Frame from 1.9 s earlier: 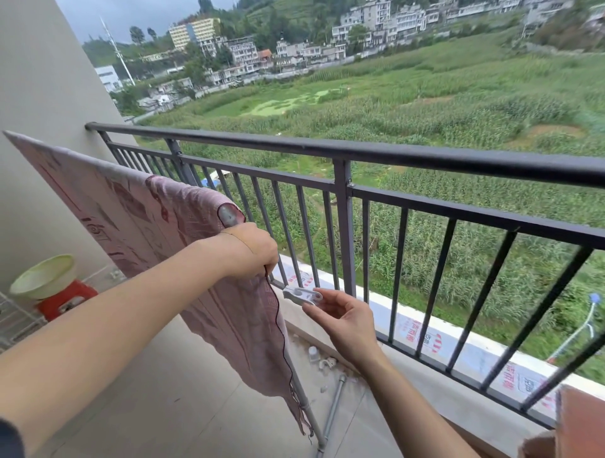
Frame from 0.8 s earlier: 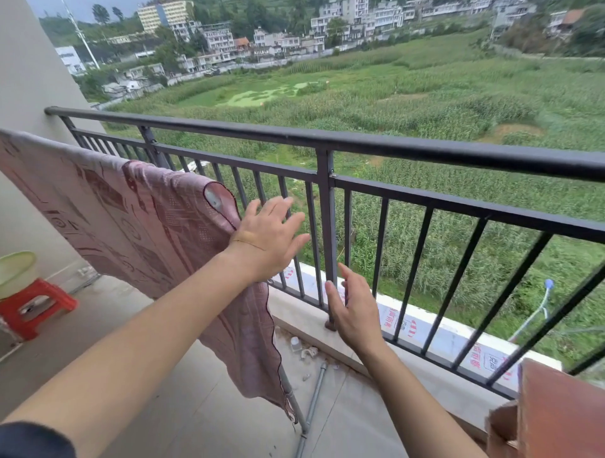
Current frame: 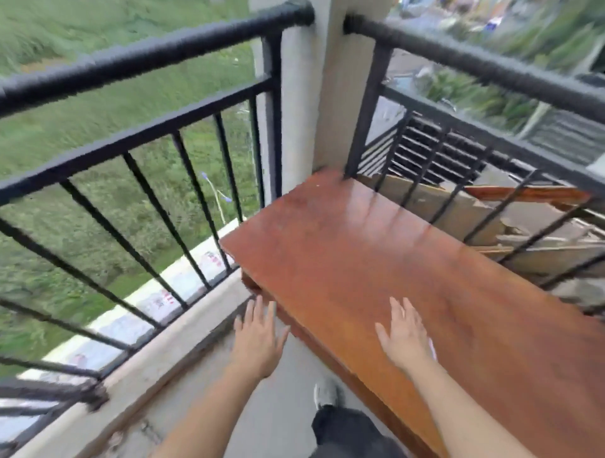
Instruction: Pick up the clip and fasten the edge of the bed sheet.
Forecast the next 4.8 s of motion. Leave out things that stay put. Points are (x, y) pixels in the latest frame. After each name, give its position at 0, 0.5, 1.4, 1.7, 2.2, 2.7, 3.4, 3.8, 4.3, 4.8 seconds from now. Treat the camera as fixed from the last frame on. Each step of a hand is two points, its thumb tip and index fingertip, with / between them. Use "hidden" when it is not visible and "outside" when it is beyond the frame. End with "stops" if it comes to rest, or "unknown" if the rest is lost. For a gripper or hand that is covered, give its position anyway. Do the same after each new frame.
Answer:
pale gray plastic clip: hidden (404, 308) (345, 320) (245, 343) (167, 442) (157, 447) outside outside outside outside
left hand: (287, 325)/(270, 300) (362, 329)/(350, 311) (296, 352)/(280, 333) (174, 448)/(152, 426) outside outside outside outside outside outside
right hand: (378, 321)/(394, 298) (403, 331)/(409, 314) (347, 332)/(348, 323) (255, 356)/(254, 346) (178, 454)/(178, 437) outside/(166, 441) outside outside outside outside/(94, 457)

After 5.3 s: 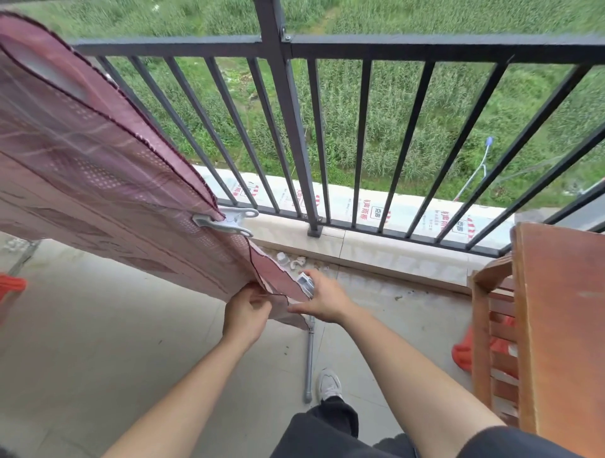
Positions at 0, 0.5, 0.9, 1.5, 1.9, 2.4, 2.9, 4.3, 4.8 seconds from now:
pink patterned bed sheet: (118, 184) (102, 182) (125, 194) (222, 262) (236, 266) (228, 268) (223, 266) (145, 126) (145, 126)
pale gray plastic clip: (305, 283) (289, 283) (309, 289) (348, 320) (322, 307) (310, 304) (305, 299) (305, 299) hidden
left hand: (267, 301)/(271, 293) (259, 291)/(265, 269) (272, 271)/(269, 268) (280, 298)/(286, 292) (307, 301)/(294, 301) (298, 300)/(291, 299) (301, 290)/(292, 291) outside/(562, 433) (354, 344)/(347, 334)
right hand: (288, 307)/(301, 275) (285, 293)/(283, 291) (294, 301)/(303, 296) (340, 328)/(343, 321) (325, 314)/(326, 301) (319, 311)/(316, 296) (313, 316)/(325, 286) outside (426, 352)/(425, 324)

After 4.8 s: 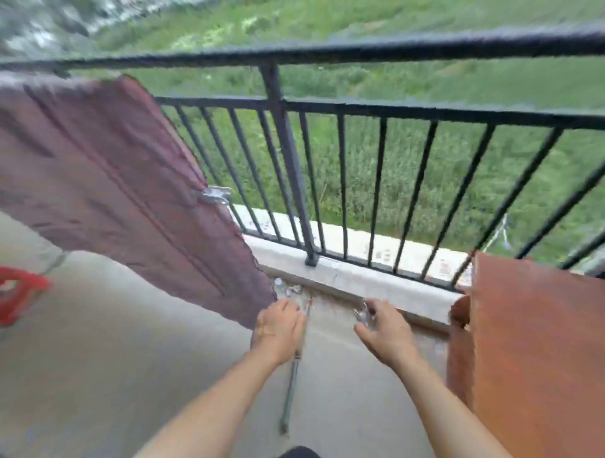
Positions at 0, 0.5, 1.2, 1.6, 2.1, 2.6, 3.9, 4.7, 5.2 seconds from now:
pink patterned bed sheet: (123, 194) (123, 194) (123, 194) (123, 194) (123, 194) (123, 194) outside outside outside
pale gray plastic clip: (365, 315) (126, 290) outside outside outside outside outside outside outside
left hand: (300, 314)/(298, 311) (40, 314)/(36, 310) outside outside outside outside outside outside outside
right hand: (357, 325)/(361, 306) (112, 299)/(117, 283) outside outside outside outside outside outside outside

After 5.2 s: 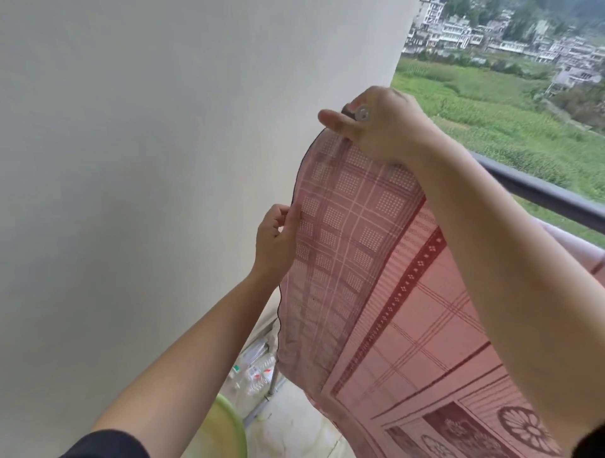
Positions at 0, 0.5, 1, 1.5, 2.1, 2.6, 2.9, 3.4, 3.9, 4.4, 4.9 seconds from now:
pink patterned bed sheet: (406, 307) (393, 298) (394, 294) (380, 296) (376, 287) (374, 290) (369, 291) (371, 296) outside stops
pale gray plastic clip: (360, 114) (321, 110) (283, 107) (276, 177) (275, 183) (271, 192) (274, 209) (290, 223) (287, 219) (284, 216) hidden
left hand: (295, 202)/(300, 219) (324, 215)/(328, 221) (300, 244)/(307, 242) (308, 248)/(317, 247) (300, 243)/(307, 241) (302, 236)/(312, 237) (300, 238)/(307, 238) (297, 239)/(302, 236) (237, 250)/(229, 244) (306, 349)/(285, 318) outside
right hand: (318, 107)/(352, 130) (347, 88)/(374, 133) (253, 104)/(260, 86) (254, 174)/(271, 164) (258, 188)/(271, 175) (253, 191)/(263, 181) (255, 210)/(261, 196) (269, 216)/(277, 203) (261, 235)/(262, 211) (371, 389)/(394, 346) unknown

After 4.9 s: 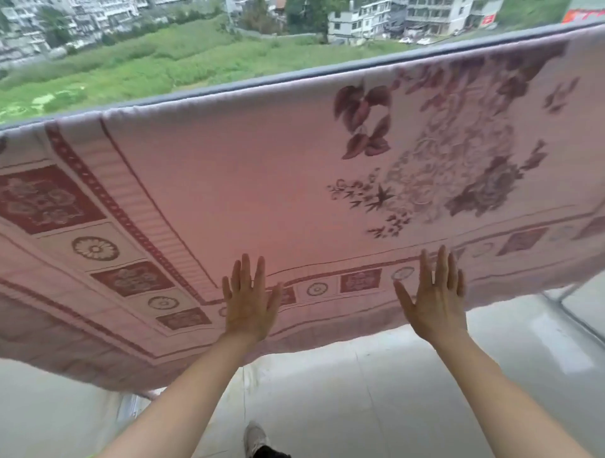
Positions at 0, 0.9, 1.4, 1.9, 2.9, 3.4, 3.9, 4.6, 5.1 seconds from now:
left hand: (279, 282)/(260, 257) outside outside outside outside outside outside outside outside
right hand: (400, 283)/(428, 254) outside outside outside outside outside outside outside outside

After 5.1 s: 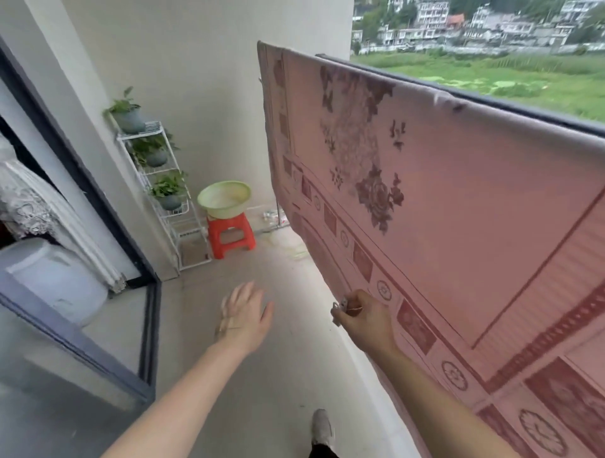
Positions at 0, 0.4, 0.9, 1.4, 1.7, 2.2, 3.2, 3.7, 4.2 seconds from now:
pink patterned bed sheet: (435, 222) (435, 222) (435, 222) (435, 222) (435, 222) (435, 222) (289, 121) (281, 126) (280, 134)
pale gray plastic clip: (340, 310) (288, 199) (252, 156) (260, 131) (258, 124) (262, 128) (260, 135) (248, 104) (261, 120)
left hand: (268, 302)/(262, 289) (240, 199)/(231, 193) (220, 153)/(216, 151) (234, 136)/(230, 135) (235, 126)/(231, 124) (255, 137)/(254, 131) (267, 135)/(270, 134) (268, 134)/(267, 133) (269, 138)/(272, 140)
right hand: (337, 310)/(341, 306) (285, 201)/(289, 198) (250, 156)/(256, 156) (257, 133)/(261, 132) (255, 125)/(260, 125) (261, 127)/(264, 126) (258, 134)/(262, 132) (246, 105)/(249, 103) (259, 119)/(262, 118)

